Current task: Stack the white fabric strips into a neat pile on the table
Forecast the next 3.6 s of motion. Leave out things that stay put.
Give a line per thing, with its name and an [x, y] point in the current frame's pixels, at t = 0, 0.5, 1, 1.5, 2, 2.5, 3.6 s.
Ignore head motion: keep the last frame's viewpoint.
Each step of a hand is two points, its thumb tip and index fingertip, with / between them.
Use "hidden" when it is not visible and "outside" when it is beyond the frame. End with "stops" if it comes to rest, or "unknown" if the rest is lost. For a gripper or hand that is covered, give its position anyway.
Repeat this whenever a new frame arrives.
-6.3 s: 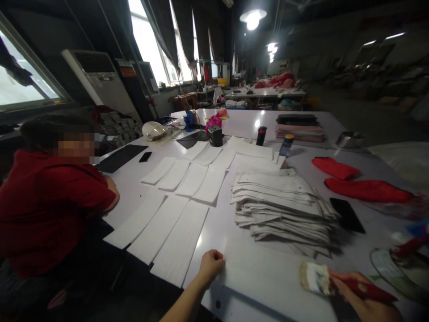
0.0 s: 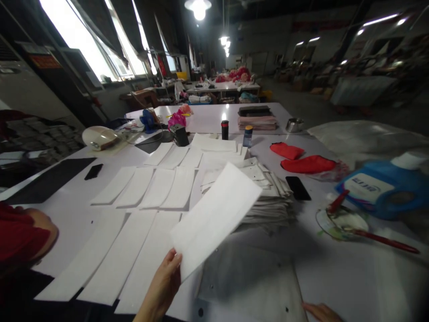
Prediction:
white fabric strip: [214, 217] [276, 286] [257, 281] [250, 279] [249, 276] [250, 277] [250, 272]
left hand: [185, 255]/[181, 249] [210, 272]/[208, 266] [206, 265]/[200, 267] [207, 266]/[207, 263] [208, 266]/[207, 265] [206, 267]/[209, 262] [230, 276]/[229, 252]

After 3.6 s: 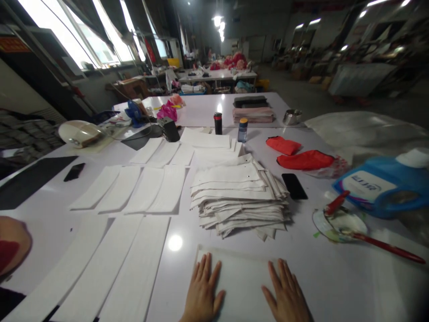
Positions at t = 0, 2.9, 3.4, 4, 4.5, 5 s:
white fabric strip: [137, 267] [135, 272] [208, 299] [245, 288] stops
left hand: [220, 290]/[219, 263] outside outside [194, 281]/[192, 274] stops

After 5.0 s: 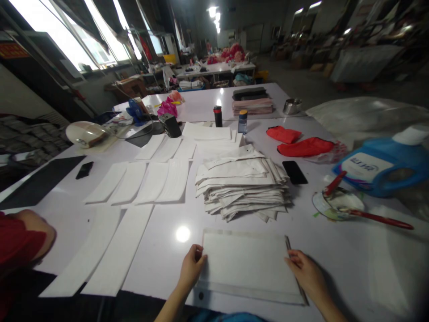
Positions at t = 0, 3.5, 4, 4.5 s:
white fabric strip: [174, 180] [174, 180] [173, 179] [197, 241]
left hand: [204, 255]/[202, 252] [175, 220]/[175, 214] [156, 196]/[158, 195] [128, 245]/[135, 236]

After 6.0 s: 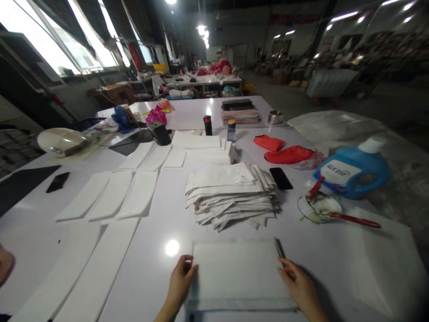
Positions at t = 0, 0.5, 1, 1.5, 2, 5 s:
white fabric strip: [101, 267] [101, 267] [101, 267] [101, 267] [101, 267] [74, 288]
left hand: [197, 264]/[193, 261] [196, 269]/[209, 254] [220, 279]/[217, 254] [219, 280]/[213, 253] [218, 280]/[211, 253] outside
right hand: [280, 268]/[279, 261] [278, 268]/[277, 260] [278, 266]/[271, 253] [251, 267]/[253, 245] [255, 265]/[257, 245] unknown

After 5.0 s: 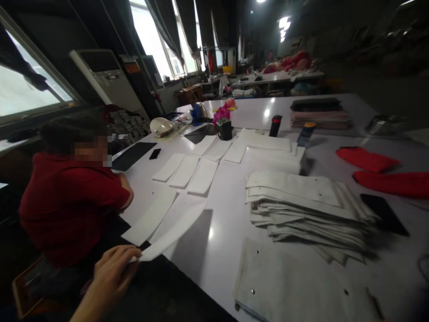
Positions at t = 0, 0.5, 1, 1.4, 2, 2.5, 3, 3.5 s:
white fabric strip: [176, 228] [307, 298] [310, 303] [304, 299] [302, 298] [304, 298] [301, 298] [307, 301]
left hand: [137, 262]/[142, 256] [229, 265]/[227, 262] [247, 265]/[245, 259] [248, 265]/[246, 261] [249, 265]/[247, 259] [249, 264]/[251, 247] [249, 261]/[243, 250] [264, 273]/[277, 263]

